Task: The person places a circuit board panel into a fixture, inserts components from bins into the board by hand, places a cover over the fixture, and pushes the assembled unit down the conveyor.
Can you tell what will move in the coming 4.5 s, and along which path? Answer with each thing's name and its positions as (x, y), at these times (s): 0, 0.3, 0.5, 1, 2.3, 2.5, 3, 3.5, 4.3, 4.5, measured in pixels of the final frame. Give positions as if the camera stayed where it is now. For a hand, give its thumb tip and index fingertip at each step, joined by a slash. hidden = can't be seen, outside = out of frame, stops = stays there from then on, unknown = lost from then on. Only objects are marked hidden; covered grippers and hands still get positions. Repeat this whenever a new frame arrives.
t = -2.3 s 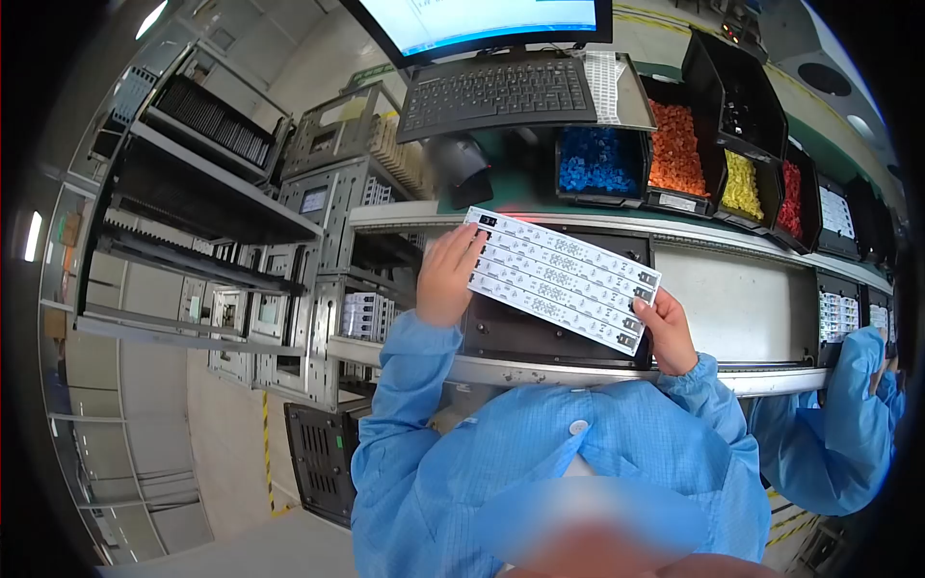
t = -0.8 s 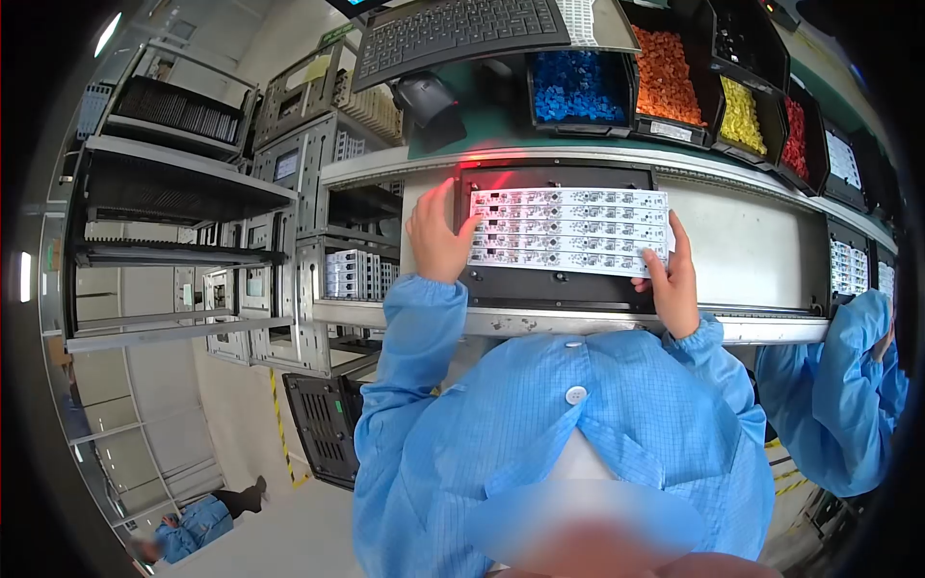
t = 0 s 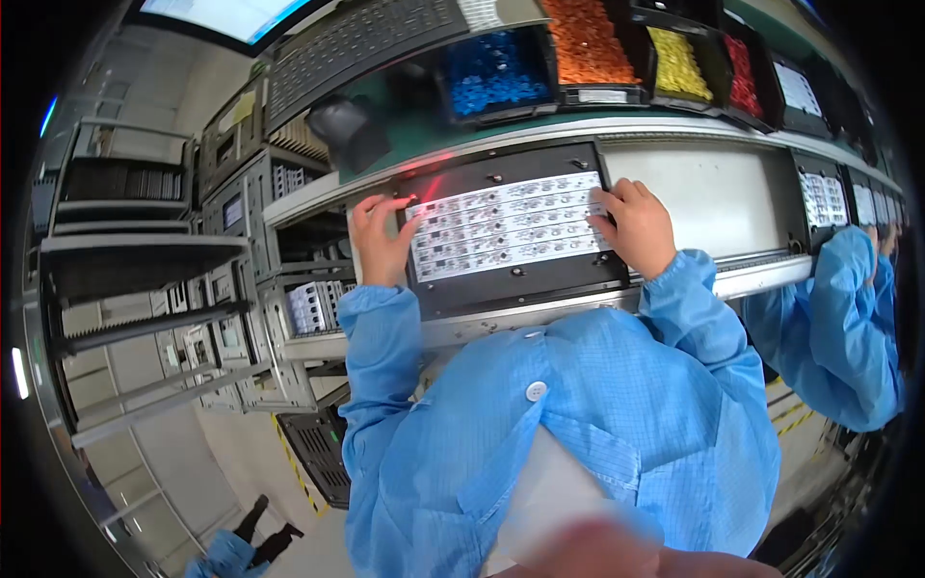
small yellow components: hidden hidden hidden hidden hidden hidden (674, 57) (648, 96) (510, 209) (510, 209)
left hand: (414, 222)/(402, 200) (440, 212)/(431, 183) (487, 203)/(489, 176) (536, 278)/(544, 238) (447, 269)/(453, 242) (449, 268)/(454, 253) (443, 268)/(450, 252) (434, 269)/(441, 243) (424, 258)/(421, 235) (491, 227)/(489, 217)
right hand: (598, 215)/(597, 194) (592, 189)/(583, 162) (592, 187)/(584, 168) (607, 259)/(602, 220) (752, 373)/(733, 373) (702, 96)/(696, 81) (663, 47)/(659, 48) (650, 100)/(637, 99) (557, 191)/(544, 171) (569, 190)/(560, 176)

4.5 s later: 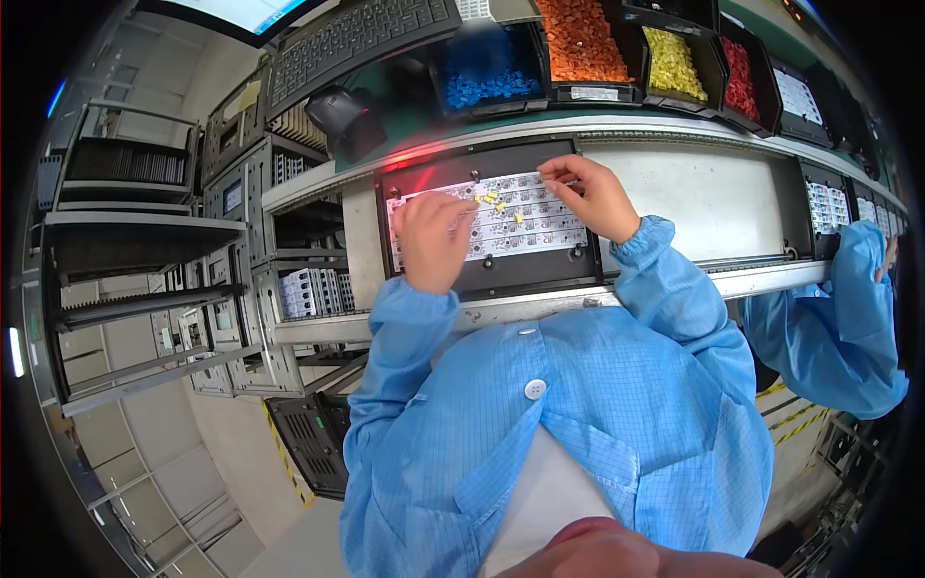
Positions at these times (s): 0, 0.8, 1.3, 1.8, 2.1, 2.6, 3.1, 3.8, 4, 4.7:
small yellow components: (494, 201) (500, 200) (488, 205) (491, 211) (496, 210) (526, 191) (543, 178) (543, 214) (545, 219) (548, 206)
small red components: hidden (724, 67) (729, 73) (741, 78) (726, 77) (727, 93) (664, 128) (560, 172) (558, 173) (585, 164)
left hand: (472, 217)/(470, 208) (495, 209)/(493, 197) (477, 225)/(476, 215) (482, 232)/(482, 222) (484, 232)/(484, 220) (520, 194)/(519, 184) (533, 176)/(537, 175) (540, 225)/(537, 211) (543, 226)/(539, 215) (545, 209)/(544, 203)
right hand: (550, 185)/(542, 171) (713, 74)/(715, 58) (744, 69)/(730, 63) (754, 70)/(740, 62) (722, 69)/(720, 73) (723, 88)/(729, 91) (662, 125)/(653, 122) (564, 174)/(565, 172) (566, 176)/(566, 171) (601, 161)/(581, 152)

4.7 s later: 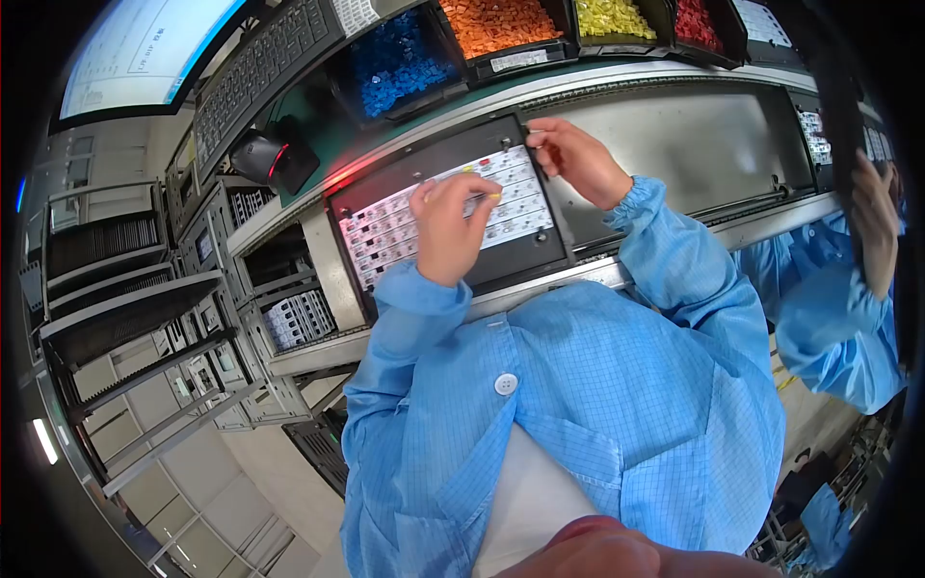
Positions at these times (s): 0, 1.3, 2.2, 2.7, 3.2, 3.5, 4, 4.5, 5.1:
small yellow components: (494, 197) (469, 183) (440, 185) (442, 193) (441, 195) (441, 194) (442, 186) (497, 186) (503, 186)
small red components: (532, 137) (510, 154) (502, 163) (498, 167) (503, 170) (531, 144) (538, 131) (543, 123) (545, 121)
left hand: (493, 200)/(490, 194) (468, 183)/(466, 180) (435, 191)/(440, 183) (449, 199)/(443, 188) (450, 197)/(444, 187) (450, 193)/(447, 187) (454, 182)/(448, 173) (496, 192)/(494, 189) (500, 189)/(500, 188)
right hand: (548, 130)/(525, 125) (519, 149)/(502, 147) (507, 171)/(505, 164) (504, 173)/(503, 167) (528, 183)/(505, 170) (529, 160)/(513, 135) (545, 127)/(522, 114) (546, 119)/(527, 111) (546, 117)/(523, 114)

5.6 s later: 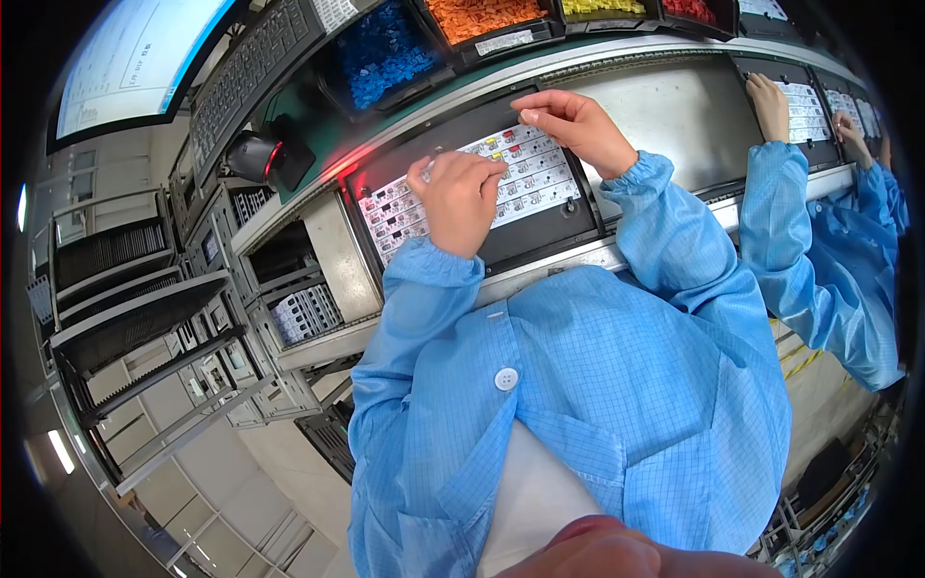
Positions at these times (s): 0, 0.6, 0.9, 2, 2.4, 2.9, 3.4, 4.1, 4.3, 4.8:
small yellow components: (502, 168) (461, 167) (462, 166) (515, 175) (521, 176) (531, 173) (490, 173) (460, 171) (469, 172) (474, 183)
small red components: (522, 114) (520, 153) (522, 152) (533, 153) (536, 155) (573, 110) (562, 130) (509, 173) (511, 172) (517, 171)
left hand: (496, 172)/(501, 170) (448, 181)/(442, 172) (458, 175)/(452, 171) (514, 181)/(513, 176) (520, 179)/(519, 178) (530, 194)/(538, 181) (451, 174)/(446, 167) (461, 179)/(460, 166) (460, 179)/(462, 171) (481, 191)/(473, 183)
right hand: (523, 117)/(511, 108) (530, 158)/(526, 147) (535, 159)/(530, 152) (544, 156)/(538, 150) (550, 158)/(544, 152) (591, 100)/(574, 85) (573, 104)/(539, 100) (521, 179)/(511, 164) (523, 178)/(520, 171) (528, 182)/(525, 174)

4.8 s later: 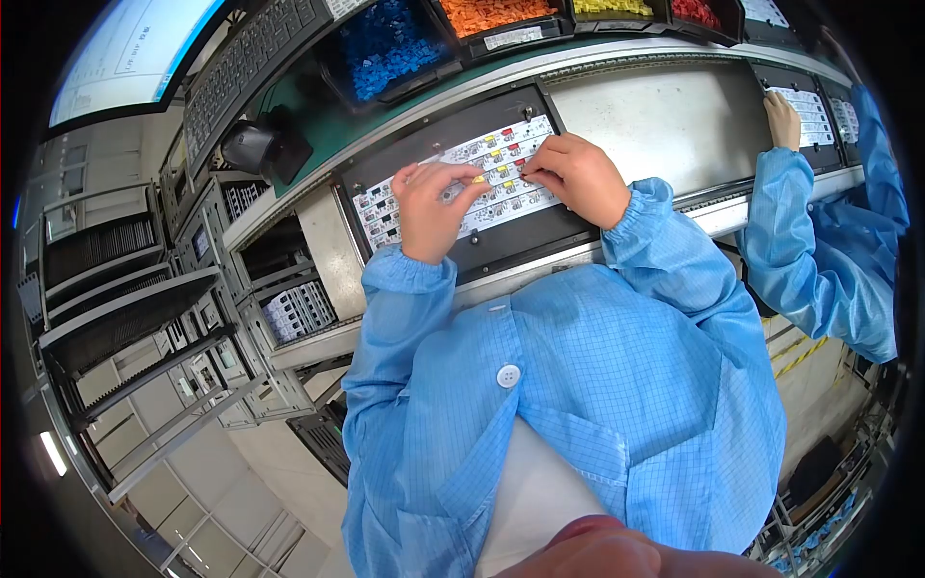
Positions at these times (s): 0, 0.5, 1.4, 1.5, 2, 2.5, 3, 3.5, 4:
small yellow components: (478, 179) (508, 194) (525, 192) (527, 193) (517, 171) stops
small red components: (522, 168) (529, 170) (551, 152) (555, 152) (542, 166) (545, 164) (540, 170) (543, 184) (544, 185)
left hand: (486, 187)/(477, 179) (514, 199)/(509, 190) (517, 199)/(524, 198) (517, 201)/(527, 197) (511, 212)/(521, 199) (455, 199)/(459, 191) (382, 190)/(379, 182) (385, 194)/(383, 185) (388, 195)/(387, 184)
right hand: (533, 179)/(530, 171) (556, 186)/(536, 175) (559, 153)/(543, 141) (557, 154)/(544, 146) (549, 169)/(542, 161) (557, 164)/(549, 160) (558, 174)/(551, 165) (566, 186)/(560, 180) (571, 184)/(562, 180)

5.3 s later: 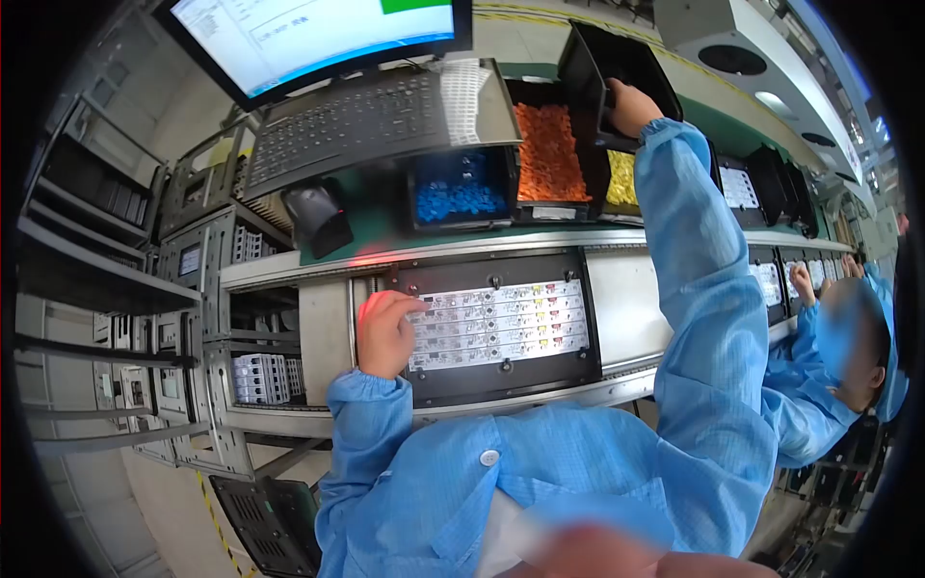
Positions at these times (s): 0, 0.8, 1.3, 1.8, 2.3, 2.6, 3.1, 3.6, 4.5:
small black components: (610, 95) (520, 241) (504, 291) (521, 297) (534, 290) (536, 283) (545, 277) (539, 280) (526, 294)
small black component: hidden hidden (465, 316) (488, 296) (491, 294) (511, 285) (517, 285) (521, 285) hidden
left hand: (398, 321)/(420, 308) (387, 309)/(396, 299) (458, 322)/(459, 313) (484, 309)/(481, 298) (492, 299)/(496, 284) (502, 290)/(505, 284) (514, 288)/(512, 286) (517, 288)/(518, 287) (486, 295)/(488, 289)
right hand: (601, 106)/(604, 81) (524, 237)/(507, 238) (505, 281)/(487, 283) (525, 289)/(503, 277) (540, 283)/(520, 277) (545, 279)/(530, 269) (552, 278)/(540, 267) (546, 279)/(538, 270) (531, 301)/(531, 294)

